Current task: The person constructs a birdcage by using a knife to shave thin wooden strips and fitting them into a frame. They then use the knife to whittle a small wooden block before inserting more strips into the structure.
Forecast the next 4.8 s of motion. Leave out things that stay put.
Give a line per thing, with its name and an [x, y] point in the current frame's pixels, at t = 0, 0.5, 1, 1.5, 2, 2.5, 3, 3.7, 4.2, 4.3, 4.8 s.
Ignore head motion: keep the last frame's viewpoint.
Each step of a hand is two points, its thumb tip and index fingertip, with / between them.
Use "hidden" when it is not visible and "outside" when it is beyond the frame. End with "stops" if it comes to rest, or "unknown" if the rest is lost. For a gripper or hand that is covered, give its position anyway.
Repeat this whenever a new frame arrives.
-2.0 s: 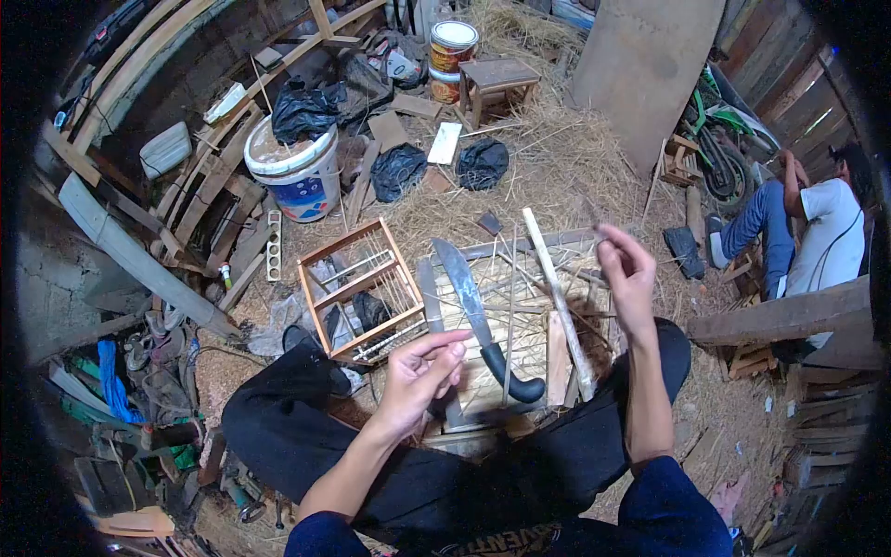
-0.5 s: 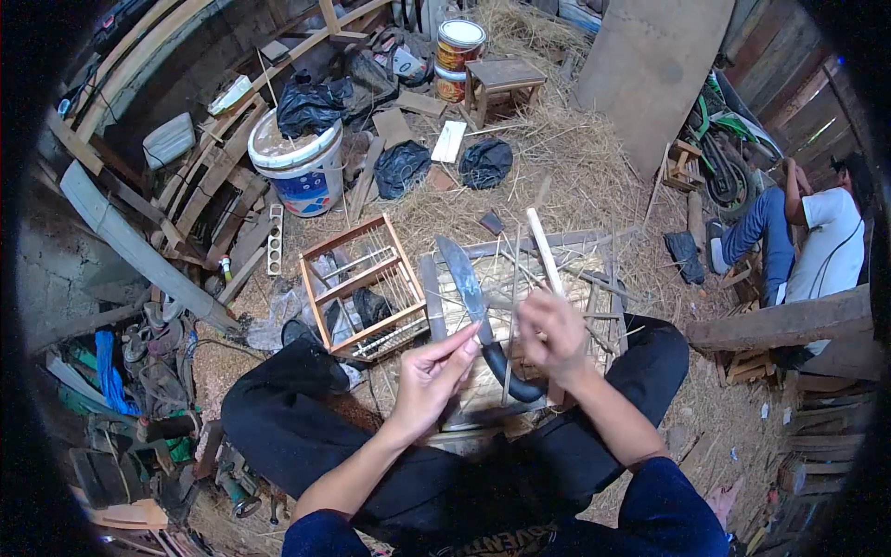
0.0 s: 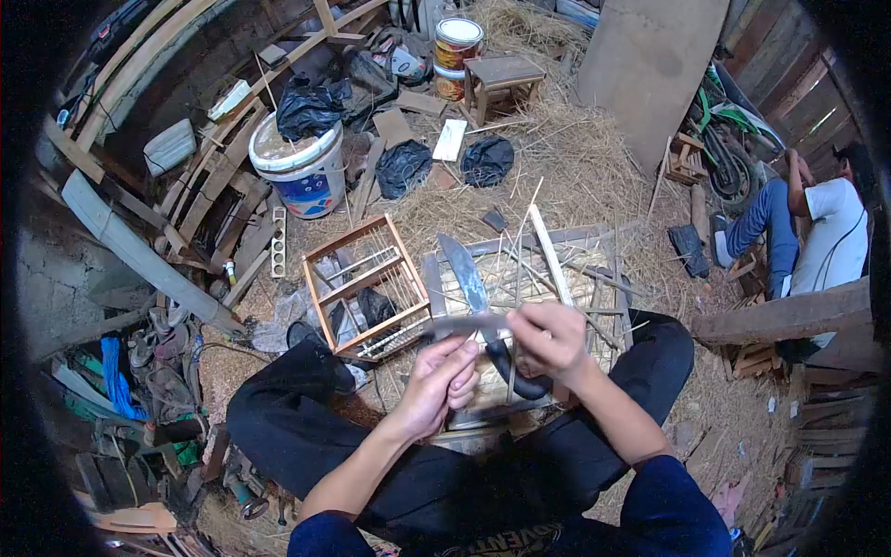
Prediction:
small carving knife: [484, 322] [482, 328] [507, 297] [472, 346] [532, 270] [497, 318] [476, 343] [491, 326] [500, 315] [493, 325] [531, 291]
thin wooden strip: [496, 290] [499, 285] [492, 284] [505, 290] [506, 302] [488, 316] [489, 315] [488, 317] [491, 322] [489, 322] [502, 325]
left hand: [472, 347]/[481, 319] [470, 347]/[482, 316] [467, 343]/[482, 310] [470, 352]/[484, 322] [477, 359]/[494, 324] [479, 344]/[495, 322] [472, 343]/[485, 324] [467, 339]/[484, 322] [479, 347]/[492, 326] stops
right hand: [516, 332]/[513, 319] [515, 334]/[510, 322] [537, 301]/[536, 294] [514, 341]/[506, 340] [554, 289]/[551, 276] [532, 327]/[527, 312] [517, 340]/[512, 331] [528, 327]/[522, 319] [539, 321]/[533, 312] [536, 326]/[528, 315] [553, 304]/[551, 292]

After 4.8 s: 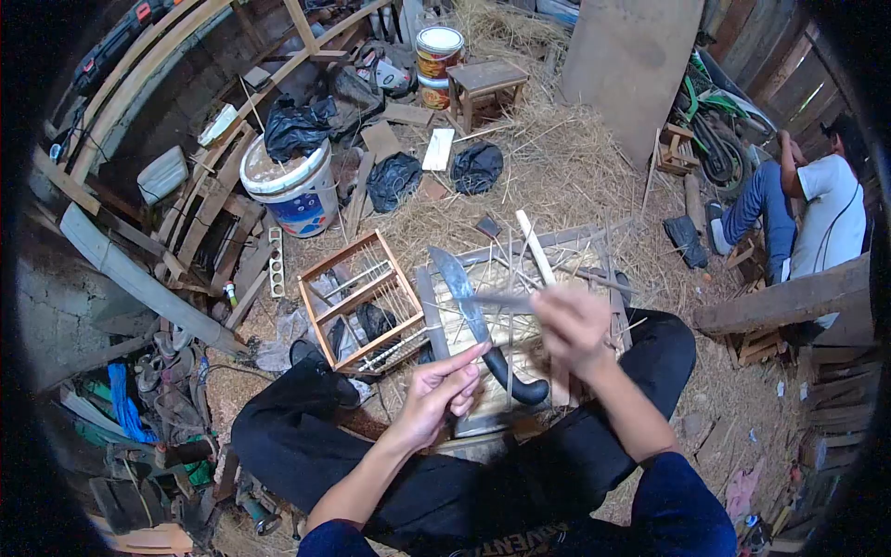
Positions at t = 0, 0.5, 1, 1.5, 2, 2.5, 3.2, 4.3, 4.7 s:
small carving knife: [517, 301] [486, 327] [483, 331] [483, 334] [467, 355] [520, 279] [507, 312] [482, 326] [499, 334]
thin wooden strip: [490, 336] [471, 341] [469, 341] [465, 347] [470, 342] [482, 347] [480, 344] [469, 349] [476, 359]
left hand: [473, 367]/[485, 342] [463, 358]/[479, 340] [466, 356]/[474, 329] [468, 358]/[477, 328] [462, 360]/[475, 330] [473, 367]/[484, 335] [474, 365]/[483, 332] [469, 360]/[480, 337] [478, 362]/[485, 371]
right hand: [540, 312]/[535, 301] [524, 330]/[516, 320] [515, 336]/[511, 325] [519, 336]/[511, 329] [503, 352]/[494, 346] [553, 290]/[546, 279] [532, 316]/[526, 309] [507, 331]/[513, 321] [501, 341]/[511, 317]

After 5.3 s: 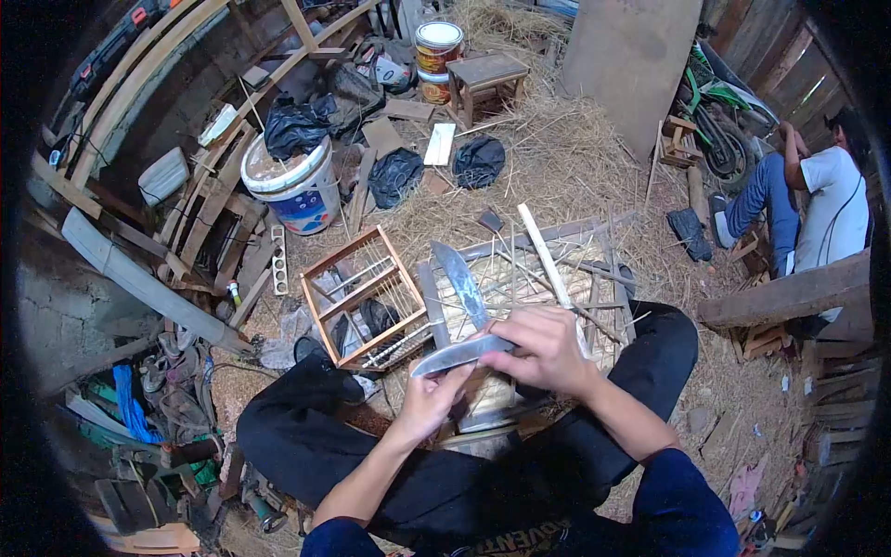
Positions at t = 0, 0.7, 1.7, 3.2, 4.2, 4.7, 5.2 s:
small carving knife: [475, 348] [499, 312] [482, 336] [504, 312] [487, 331] [521, 294] [492, 327]
thin wooden strip: [471, 365] [464, 343] [467, 353] [473, 345] [470, 353] [482, 343] [467, 351]
left hand: [467, 359]/[478, 351] [462, 356]/[470, 324] [467, 354]/[477, 324] [466, 357]/[481, 350] [470, 358]/[485, 340] [473, 364]/[486, 335] [466, 354]/[477, 321]
right hand: [485, 356]/[495, 333] [502, 327]/[519, 302] [495, 340]/[511, 315] [505, 323]/[522, 308] [498, 339]/[513, 320] [511, 319]/[524, 304] [498, 338]/[514, 313]

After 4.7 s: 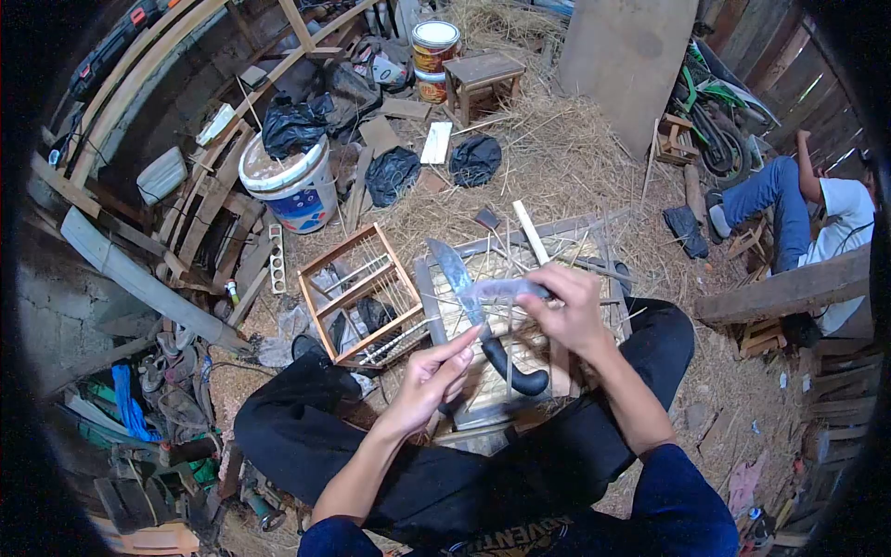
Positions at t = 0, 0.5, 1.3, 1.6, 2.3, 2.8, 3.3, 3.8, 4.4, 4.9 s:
small carving knife: [515, 288] [487, 321] [485, 332] [480, 335] [484, 325] [484, 338] [521, 288] [504, 298] [491, 312] [481, 322]
thin wooden strip: [476, 337] [462, 345] [460, 360] [462, 361] [471, 350] [476, 355] [494, 342] [452, 329] [457, 339] [456, 345]
left hand: [468, 357]/[480, 329] [461, 347]/[471, 315] [469, 347]/[486, 346] [469, 352]/[477, 322] [472, 350]/[477, 319] [478, 348]/[484, 350] [481, 359]/[494, 335] [446, 335]/[458, 308] [457, 333]/[465, 303] [462, 342]/[471, 311]
right hand: [505, 313]/[518, 298] [492, 332]/[508, 307] [497, 333]/[511, 320] [491, 342]/[504, 320] [490, 338]/[511, 313] [491, 349]/[509, 324] [518, 301]/[530, 286] [503, 311]/[519, 297] [490, 324]/[508, 301] [484, 335]/[501, 314]

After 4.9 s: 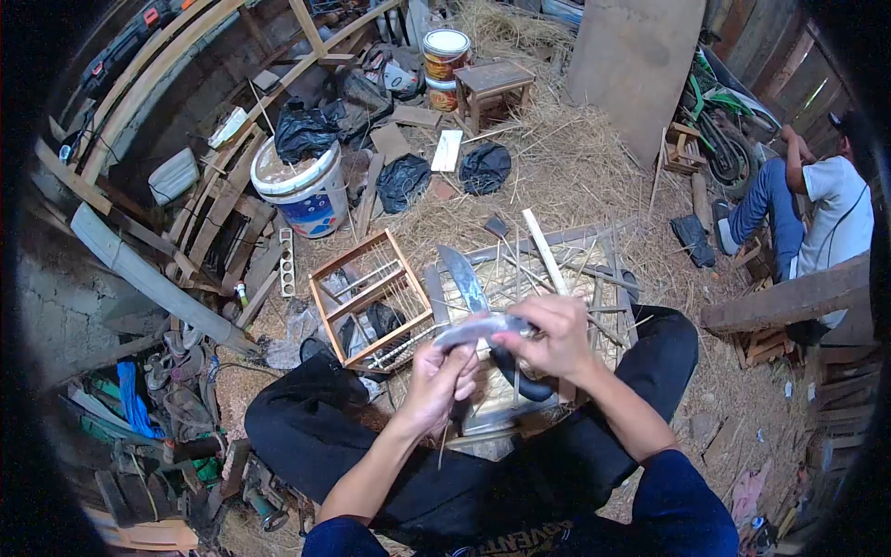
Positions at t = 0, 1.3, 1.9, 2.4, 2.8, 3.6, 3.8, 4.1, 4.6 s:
small carving knife: [491, 326] [531, 273] [491, 327] [510, 305] [516, 305] [534, 286] [535, 275] [551, 257] [567, 269]
thin wooden strip: [466, 348] [487, 344] [471, 356] [470, 348] [475, 343] [489, 345] [488, 344] [493, 343] [490, 334]
left hand: [473, 345]/[481, 316] [485, 356]/[500, 332] [467, 346]/[477, 315] [474, 347]/[481, 318] [475, 353]/[484, 323] [486, 351]/[502, 341] [483, 352]/[496, 329] [486, 358]/[500, 337] [480, 345]/[495, 324]
right hand: [494, 339]/[511, 319] [526, 285]/[542, 275] [494, 338]/[510, 320] [506, 314]/[522, 303] [501, 324]/[518, 309] [526, 300]/[545, 294] [528, 289]/[550, 284] [548, 269]/[561, 277] [550, 277]/[554, 258]

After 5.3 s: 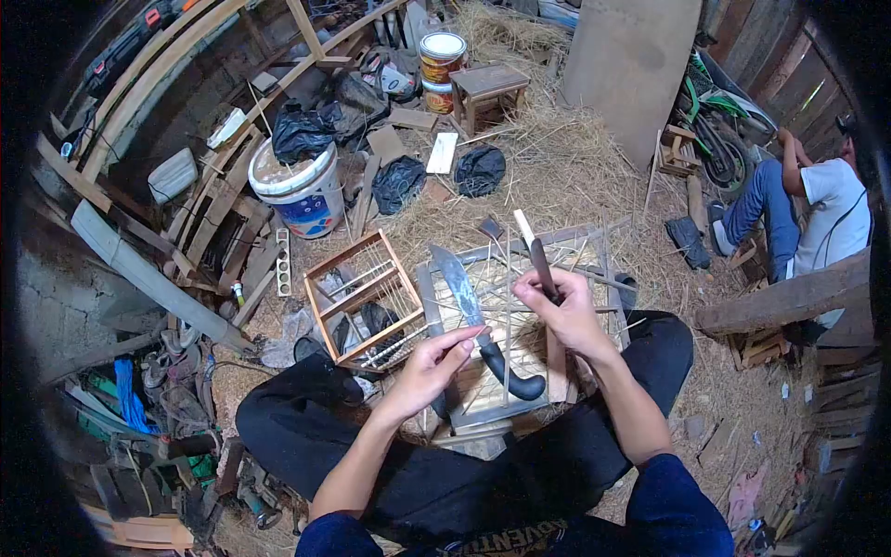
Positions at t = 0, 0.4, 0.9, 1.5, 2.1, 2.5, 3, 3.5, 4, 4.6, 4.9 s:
small carving knife: [543, 270] [581, 245] [525, 256] [504, 271] [498, 274] [492, 268] [487, 275] [463, 300] [472, 294] stops
thin wooden strip: [483, 331] [498, 310] [478, 318] [479, 322] [471, 315] [474, 314] [465, 310] [463, 308] [458, 308] [458, 302] [457, 299]
left hand: [472, 342]/[484, 326] [458, 351]/[471, 330] [457, 349]/[466, 332] [461, 346]/[475, 330] [458, 336]/[468, 318] [463, 336]/[474, 317] [456, 329]/[466, 310] [454, 331]/[466, 309] [447, 337]/[462, 310] [447, 334]/[459, 304] [446, 330]/[455, 301]
right hand: [521, 287]/[518, 287] [549, 255]/[547, 260] [534, 275]/[540, 262] [520, 288]/[522, 280] [510, 291]/[507, 276] [508, 285]/[502, 265] [503, 291]/[497, 271] [490, 312]/[479, 291] [490, 307]/[481, 287] stops

